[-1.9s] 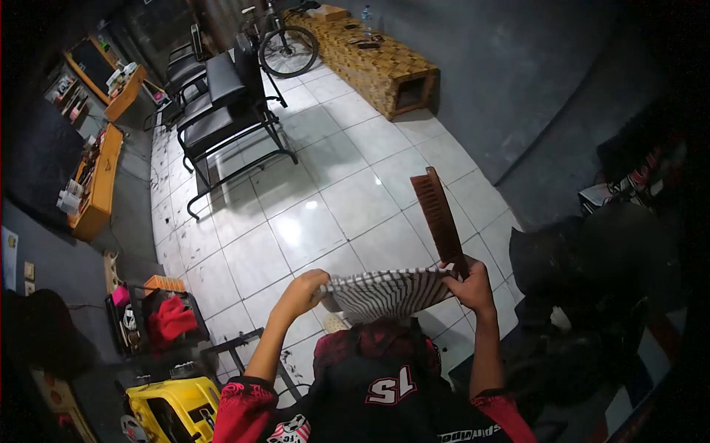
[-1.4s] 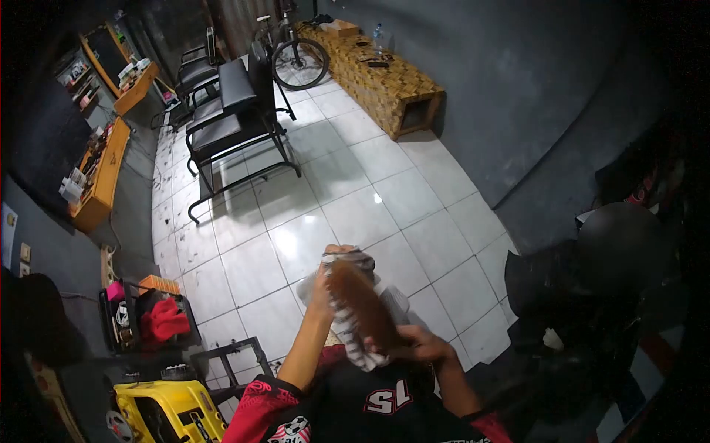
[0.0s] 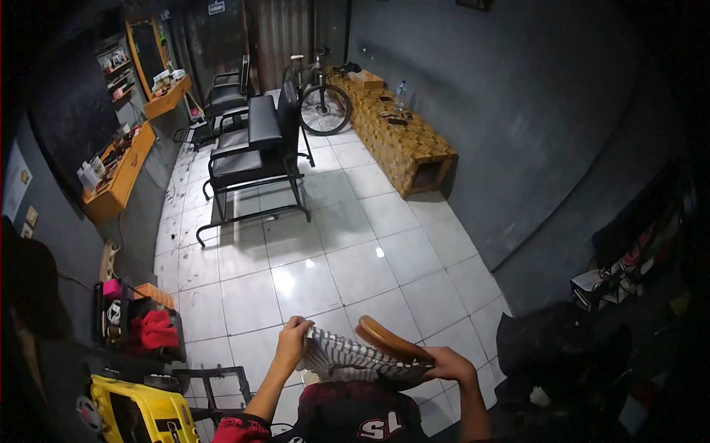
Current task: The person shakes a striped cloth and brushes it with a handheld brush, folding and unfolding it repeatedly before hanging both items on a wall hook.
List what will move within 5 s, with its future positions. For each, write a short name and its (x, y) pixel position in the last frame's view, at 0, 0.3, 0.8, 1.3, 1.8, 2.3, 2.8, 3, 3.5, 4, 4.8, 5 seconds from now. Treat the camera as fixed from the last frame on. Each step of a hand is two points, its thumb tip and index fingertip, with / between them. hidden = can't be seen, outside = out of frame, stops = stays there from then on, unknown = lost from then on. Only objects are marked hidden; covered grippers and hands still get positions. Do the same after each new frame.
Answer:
striped barber cape: (355, 358) (370, 335) (366, 338) (387, 326) (348, 368) (341, 352) (337, 342) (333, 340) (345, 352) (339, 319) (327, 361) (323, 360)
wooden hand brush: (394, 341) (436, 273) (399, 391) (493, 372) (410, 355) (422, 347) (413, 340) (375, 383) (390, 322) (399, 358) (399, 402) (397, 404)
left hand: (304, 335)/(312, 324) (307, 288)/(314, 276) (312, 390)/(311, 390) (326, 308)/(307, 290) (292, 352)/(298, 341) (350, 345)/(359, 347) (369, 375)/(375, 364) (353, 392)/(361, 381) (283, 312)/(284, 302) (285, 365)/(292, 361) (256, 379)/(258, 370) (250, 383)/(249, 374)
right hand: (424, 370)/(418, 353) (457, 310)/(459, 302) (415, 406)/(419, 406) (486, 344)/(483, 340) (413, 382)/(420, 387) (388, 386)/(386, 379) (398, 373)/(402, 355) (379, 394)/(371, 386) (427, 341)/(422, 330) (423, 380)/(419, 373) (401, 428)/(398, 429) (397, 433)/(395, 432)

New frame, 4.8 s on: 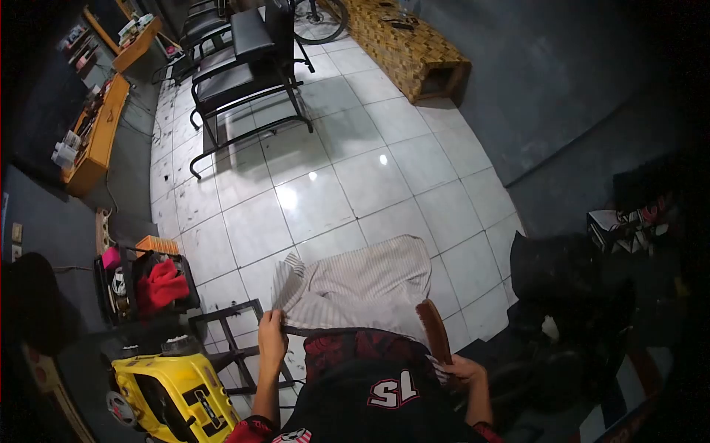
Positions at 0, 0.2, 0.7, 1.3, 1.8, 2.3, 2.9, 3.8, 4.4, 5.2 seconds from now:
striped barber cape: (357, 293) (353, 293) (361, 285) (431, 268) (455, 272) (492, 264) (565, 246) (540, 278) (570, 295) (578, 287)
wooden hand brush: (436, 334) (435, 338) (482, 288) (495, 250) (471, 260) (539, 215) (474, 274) (498, 235) (478, 282) (483, 289)
left hand: (280, 328)/(281, 318) (273, 332)/(271, 323) (282, 325)/(282, 317) (437, 292)/(444, 294) (468, 276)/(468, 265) (481, 240)/(474, 235) (559, 207)/(544, 190) (542, 221)/(527, 214) (577, 246)/(574, 237) (578, 259)/(577, 245)
right hand: (440, 365)/(435, 365) (437, 372)/(433, 369) (472, 325)/(481, 323) (495, 282)/(501, 284) (490, 298)/(489, 291) (546, 257)/(534, 271) (486, 286)/(484, 286) (510, 256)/(505, 270) (487, 285)/(492, 288) (485, 287)/(490, 292)

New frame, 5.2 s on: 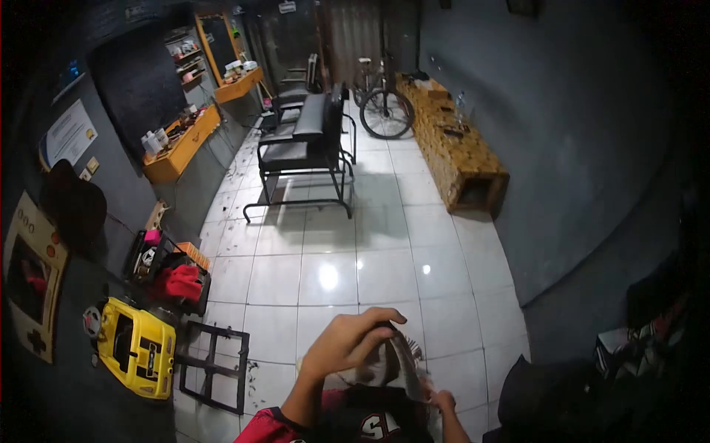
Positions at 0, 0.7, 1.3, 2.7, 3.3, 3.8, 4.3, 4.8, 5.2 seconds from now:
striped barber cape: (386, 363) (392, 366) (387, 335) (376, 365) (363, 366) (381, 371) (361, 366) (354, 360) (374, 356)
wooden hand brush: (428, 393) (400, 371) (361, 339) (363, 346) (374, 360) (421, 306) (404, 308) (380, 321) (361, 333)
left hand: (390, 332)/(396, 318) (379, 375)/(370, 362) (392, 406)/(391, 392) (372, 406)/(381, 396) (382, 406)/(385, 397) (343, 383)/(351, 369) (315, 351)/(326, 344) (328, 344)/(329, 335) (364, 351)/(368, 361)
right hand: (430, 392)/(437, 399) (412, 388)/(421, 391) (372, 392)/(369, 367) (383, 385)/(377, 375) (395, 384)/(393, 374) (437, 353)/(432, 343) (428, 370)/(421, 364) (384, 369)/(380, 363) (371, 376)/(371, 368)

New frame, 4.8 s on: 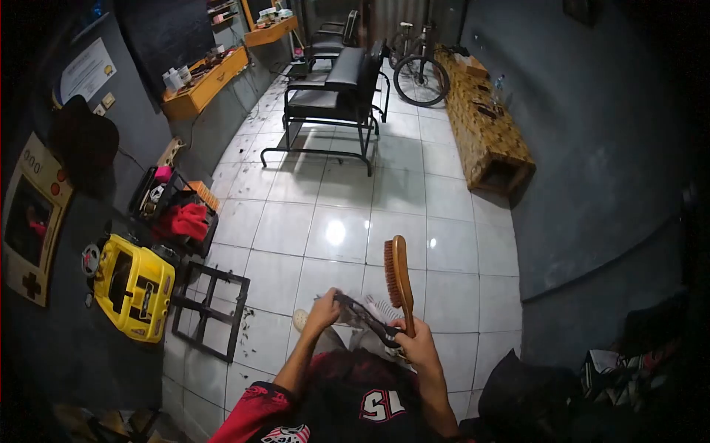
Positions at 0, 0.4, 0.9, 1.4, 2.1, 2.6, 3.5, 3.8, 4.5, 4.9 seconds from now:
striped barber cape: (364, 321) (385, 321) (402, 280) (373, 255) (258, 289) (202, 320) (162, 321) (187, 328) (157, 304) (156, 313)
wooden hand brush: (401, 284) (377, 294) (434, 301) (403, 293) (367, 310) (325, 325) (333, 362) (316, 314) (304, 301) (289, 297)
left hand: (338, 300)/(339, 291) (373, 313)/(377, 325) (394, 252)/(398, 254) (333, 216)/(345, 212) (220, 240)/(230, 230) (199, 276)/(206, 267) (160, 281)/(168, 279) (187, 288)/(199, 283) (147, 280)/(154, 255) (146, 291)/(156, 263)
right hand: (396, 336)/(393, 330) (380, 342)/(381, 333) (397, 343)/(395, 343) (409, 325)/(401, 340) (381, 327)/(381, 346) (323, 324)/(328, 328) (329, 362)/(335, 370) (310, 340)/(300, 339) (309, 331)/(308, 335) (253, 342)/(255, 333)

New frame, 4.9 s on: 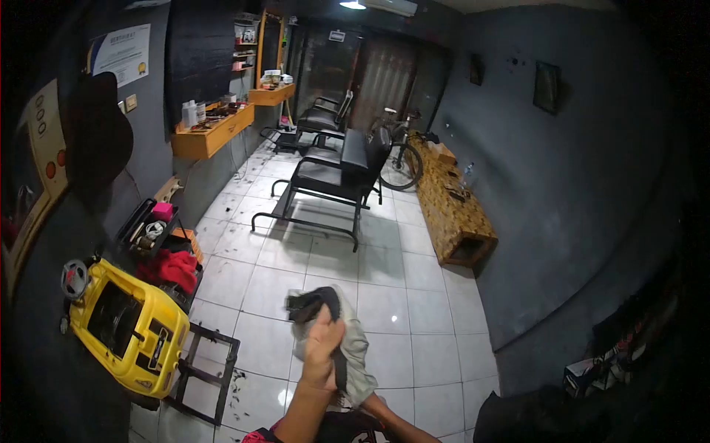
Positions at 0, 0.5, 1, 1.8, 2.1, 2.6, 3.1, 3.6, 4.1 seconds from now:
striped barber cape: (344, 346) (302, 340) (302, 341) (325, 357) (341, 370) (330, 369) (355, 355) (323, 347) (313, 340)
wooden hand brush: (380, 338) (389, 325) (353, 400) (380, 347) (395, 314) (382, 326) (371, 337) (361, 345) (344, 400)
left hand: (342, 323)/(340, 296) (331, 318)/(326, 298) (306, 312)/(306, 292) (320, 320)/(328, 309) (354, 333)/(367, 327) (309, 323)/(324, 313) (364, 349)/(355, 305) (328, 350)/(301, 294) (332, 343)/(298, 292)
right hand: (344, 384)/(339, 378) (394, 350)/(378, 364) (355, 395)/(357, 394) (363, 400)/(366, 397) (404, 337)/(389, 351) (373, 386)/(382, 390) (351, 384)/(344, 371) (375, 370)/(372, 382) (346, 405)/(345, 400)

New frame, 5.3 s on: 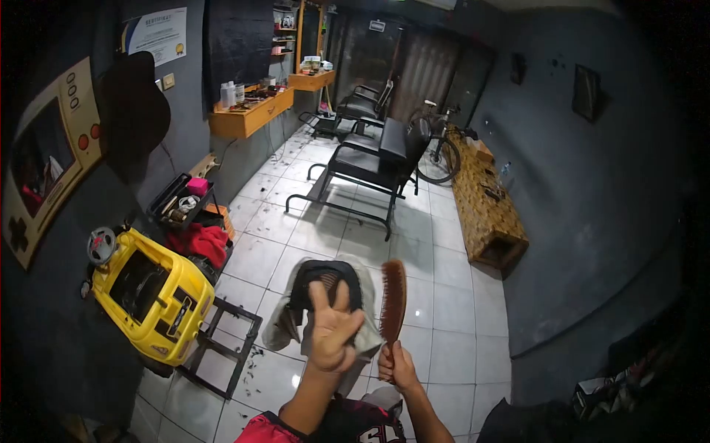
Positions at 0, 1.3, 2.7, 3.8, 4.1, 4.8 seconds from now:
striped barber cape: (327, 310) (317, 315) (314, 318) (350, 383) (350, 378) (404, 382)
wooden hand brush: (393, 310) (372, 381) (359, 397) (384, 347) (421, 356) (468, 346)
left hand: (359, 319)/(321, 272) (344, 306)/(308, 256) (348, 294)/(299, 271) (366, 384)/(369, 362) (386, 389)/(394, 377) (427, 402)/(428, 396)
right hand: (397, 344)/(380, 356) (382, 387)/(387, 391) (367, 398)/(379, 402) (372, 377)/(373, 368) (396, 383)/(398, 373) (463, 377)/(466, 380)

